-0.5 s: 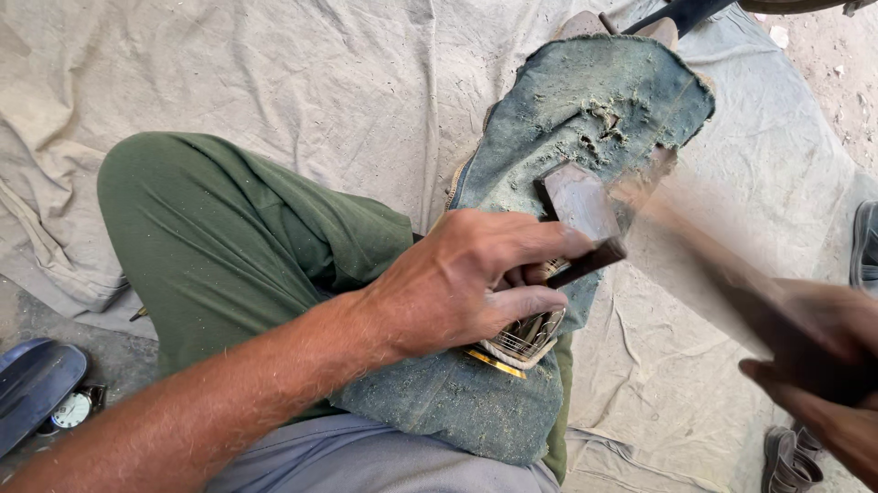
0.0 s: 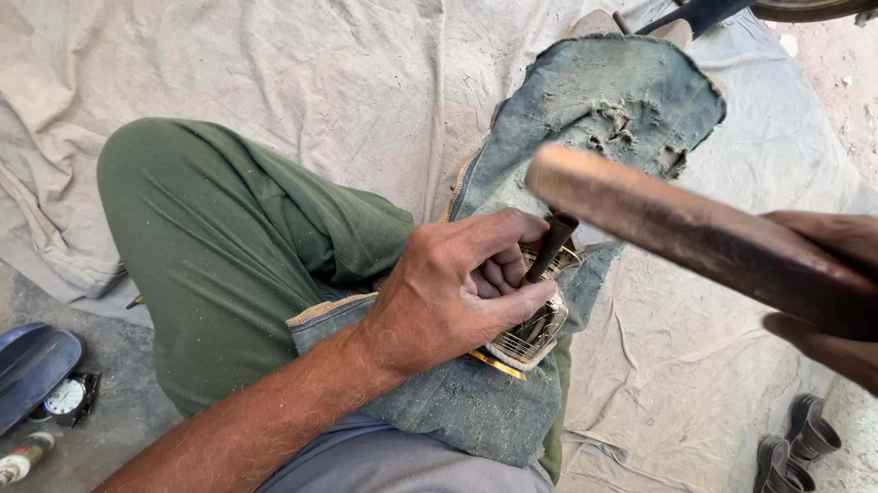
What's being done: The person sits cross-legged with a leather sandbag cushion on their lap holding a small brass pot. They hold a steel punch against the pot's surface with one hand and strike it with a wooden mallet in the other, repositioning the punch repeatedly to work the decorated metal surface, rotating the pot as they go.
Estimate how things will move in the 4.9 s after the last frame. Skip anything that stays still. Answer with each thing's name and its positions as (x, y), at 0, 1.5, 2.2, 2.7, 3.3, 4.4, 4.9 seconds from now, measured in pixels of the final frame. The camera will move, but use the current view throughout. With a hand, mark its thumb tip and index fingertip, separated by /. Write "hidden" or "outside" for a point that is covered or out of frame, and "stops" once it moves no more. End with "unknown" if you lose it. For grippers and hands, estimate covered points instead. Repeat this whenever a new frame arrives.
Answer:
dark wooden mallet stick: (720, 244) (842, 203) (694, 178) (838, 107) (734, 226) (772, 344) (745, 295)
dark steel punch: (547, 251) (588, 250) (508, 242) (512, 247) (594, 258) (630, 288) (616, 267)
left hand: (547, 294)/(547, 243) (569, 296)/(588, 236) (544, 272)/(506, 259) (546, 280)/(511, 257) (589, 300)/(593, 235) (590, 320)/(660, 270) (590, 305)/(634, 257)
right hand: (755, 297)/(786, 295) (723, 327)/(749, 287) (743, 261)/(727, 220) (727, 204)/(753, 192) (729, 285)/(752, 238) (667, 400)/(699, 375) (703, 371)/(732, 341)

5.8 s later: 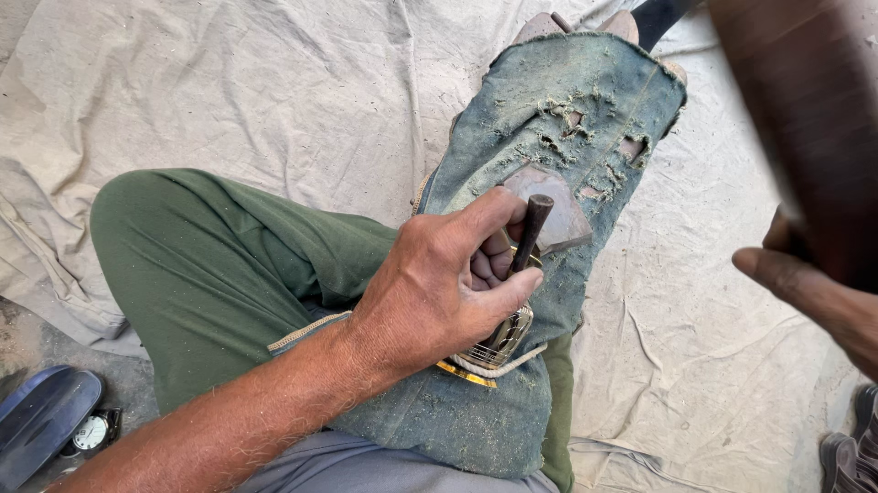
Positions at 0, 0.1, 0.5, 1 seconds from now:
dark wooden mallet stick: (812, 137) (812, 147) (841, 242) (809, 332)
dark steel punch: (528, 237) (533, 241) (575, 262) (585, 257)
left hand: (534, 282)/(516, 231) (536, 284)/(522, 240) (558, 308)/(579, 247) (557, 307)/(592, 242)
right hand: (743, 268)/(773, 237) (734, 278)/(766, 266) (736, 330)/(799, 299) (723, 362)/(770, 305)

